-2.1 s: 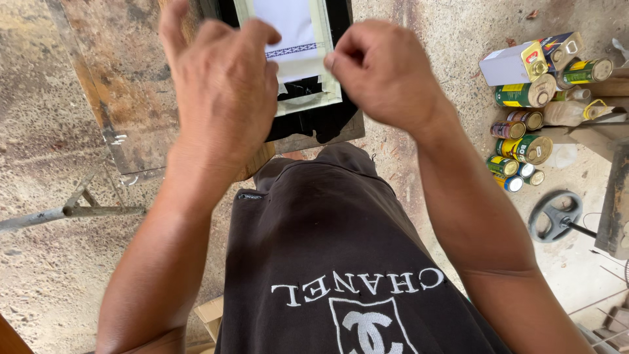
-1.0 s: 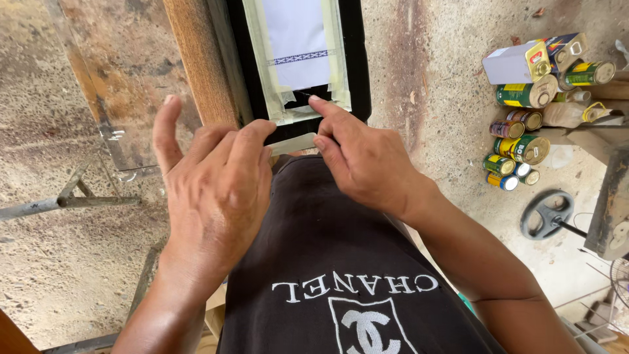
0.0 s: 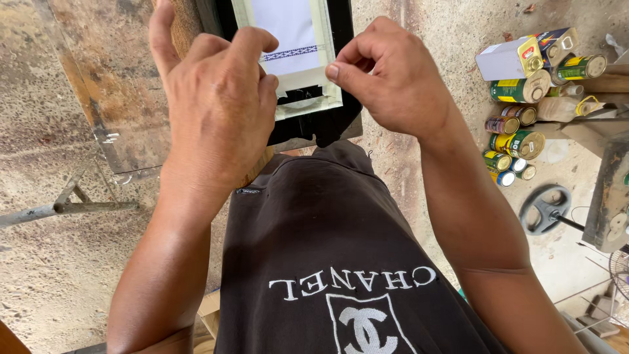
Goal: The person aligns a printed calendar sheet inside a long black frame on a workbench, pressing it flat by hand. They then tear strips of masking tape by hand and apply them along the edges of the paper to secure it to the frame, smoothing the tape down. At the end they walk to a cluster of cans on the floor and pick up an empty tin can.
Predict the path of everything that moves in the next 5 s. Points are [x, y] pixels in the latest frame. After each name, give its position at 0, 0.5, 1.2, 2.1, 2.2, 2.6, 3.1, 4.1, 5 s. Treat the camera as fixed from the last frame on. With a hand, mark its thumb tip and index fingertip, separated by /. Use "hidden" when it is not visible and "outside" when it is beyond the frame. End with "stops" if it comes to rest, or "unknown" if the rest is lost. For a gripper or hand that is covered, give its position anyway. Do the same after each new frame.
short strip of masking tape: [303, 79] [300, 84] [297, 87] [306, 98] stops
left hand: [258, 69]/[267, 54] [255, 77]/[265, 61] [244, 75]/[255, 76] [232, 94]/[204, 41] [233, 95]/[208, 46] [235, 97]/[213, 39] [290, 113]/[288, 73] [317, 115]/[295, 64] [326, 132]/[317, 121]
right hand: [328, 66]/[341, 66] [324, 70]/[339, 72] [321, 76]/[340, 80] [300, 135]/[301, 73] [290, 138]/[287, 77] [282, 134]/[267, 81] [303, 127]/[310, 63] [377, 74]/[370, 59] [403, 119]/[403, 84]

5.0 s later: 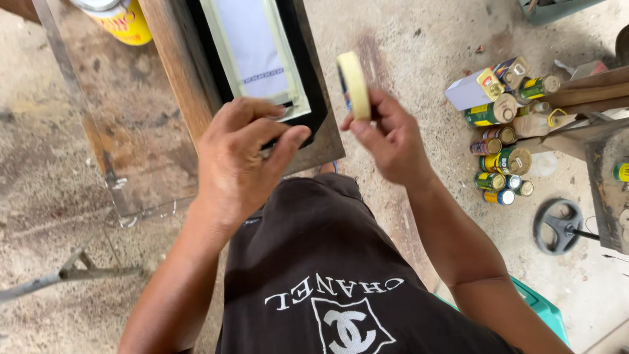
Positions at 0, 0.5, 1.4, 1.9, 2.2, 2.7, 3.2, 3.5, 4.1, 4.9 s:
masking tape roll with blue core: [353, 87] [327, 85] [314, 83] [343, 123] [346, 108] [347, 46] [365, 62] [408, 109] hidden hidden
short strip of masking tape: hidden hidden hidden [294, 147] [291, 134] [277, 83] [302, 98] [241, 41] [276, 107] [278, 96]
left hand: [295, 130]/[285, 121] [306, 109]/[299, 95] [277, 110]/[273, 106] [272, 151]/[268, 155] [262, 143]/[259, 147] [263, 108]/[217, 42] [308, 109]/[305, 98] [252, 24]/[249, 33] [273, 116]/[272, 110] [250, 98]/[247, 92]
right hand: [362, 122]/[357, 96] [326, 129]/[319, 99] [305, 121]/[307, 109] [321, 144]/[348, 150] [322, 129]/[348, 135] [332, 99]/[334, 90] [327, 105]/[334, 97] [362, 141]/[364, 134] [335, 97]/[336, 89] [307, 84]/[308, 92]

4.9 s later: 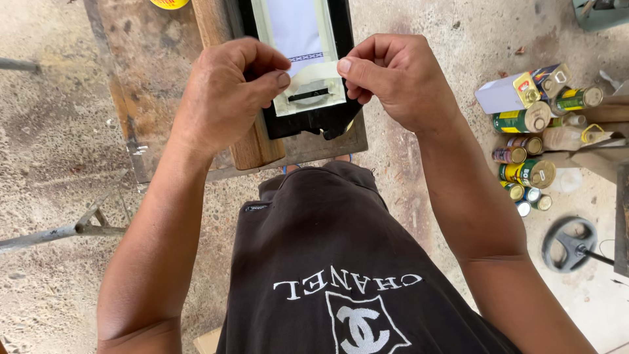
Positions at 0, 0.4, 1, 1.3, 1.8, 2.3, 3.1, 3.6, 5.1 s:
short strip of masking tape: [313, 72] [316, 75] [309, 105] stops
left hand: [285, 72]/[282, 64] [296, 71]/[280, 73] [271, 99]/[262, 104] [272, 110]/[265, 105] [294, 130]/[286, 98] [304, 142]/[290, 115] [276, 130]/[280, 96] [297, 130]/[291, 103] [263, 124]/[257, 101]
right hand: [345, 63]/[344, 72] [346, 68]/[344, 76] [334, 99]/[341, 106] [335, 101]/[341, 107] [339, 114]/[351, 91] [328, 137]/[332, 116] [300, 141]/[300, 106] [329, 130]/[333, 101] [294, 124]/[281, 81]

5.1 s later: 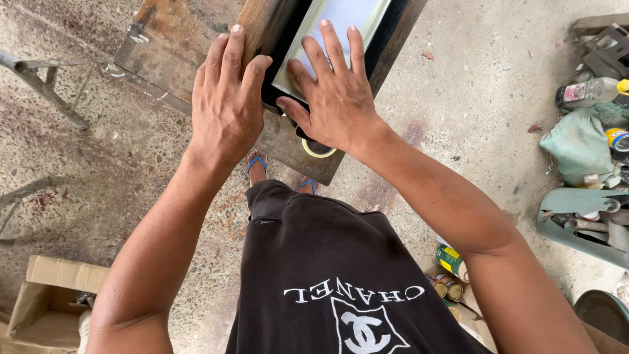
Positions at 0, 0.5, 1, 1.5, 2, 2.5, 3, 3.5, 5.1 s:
masking tape roll with blue core: [318, 145] [318, 145] [318, 145] [318, 145] [318, 145] [318, 145] [318, 145] hidden [538, 78]
left hand: [253, 81]/[262, 56] [253, 92]/[269, 80] [257, 92]/[271, 74] [268, 102]/[288, 88] [257, 87]/[264, 21] [255, 90]/[262, 24] [281, 120]/[277, 78] [321, 180]/[325, 131] outside
right hand: [279, 102]/[295, 63] [313, 135]/[320, 104] [325, 125]/[337, 98] [328, 121]/[337, 105] [263, 119]/[300, 70] [257, 129]/[287, 82] [301, 117]/[333, 103] [306, 150]/[308, 134] [554, 47]/[553, 52]

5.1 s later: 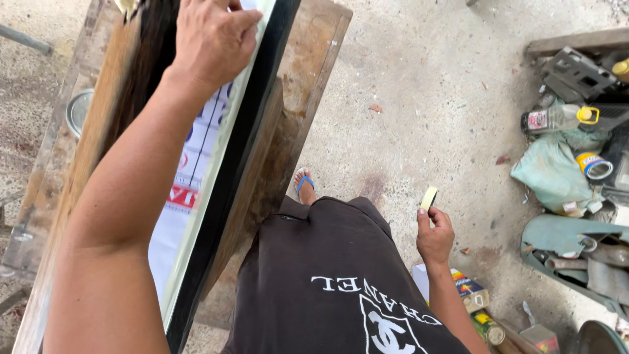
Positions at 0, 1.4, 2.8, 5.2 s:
masking tape roll with blue core: [429, 200] [380, 28] [340, 98] hidden
left hand: [258, 14]/[270, 6] outside [148, 230]/[138, 240] outside
right hand: [419, 195]/[424, 193] [371, 12]/[372, 10] [316, 123]/[320, 113] unknown

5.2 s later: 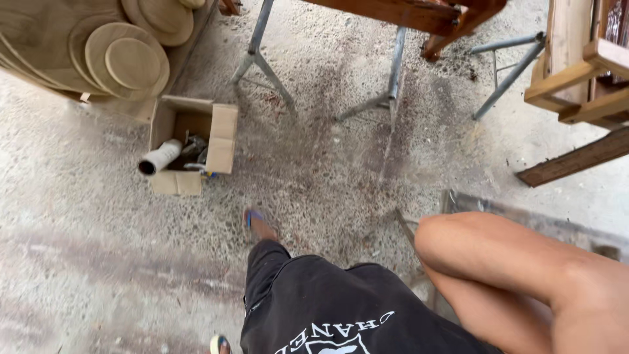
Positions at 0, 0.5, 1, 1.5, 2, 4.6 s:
masking tape roll with blue core: hidden [278, 67] outside outside stops
left hand: [227, 306]/[228, 310] outside [241, 49]/[233, 67] [237, 68]/[231, 81] [277, 73]/[272, 76] unknown

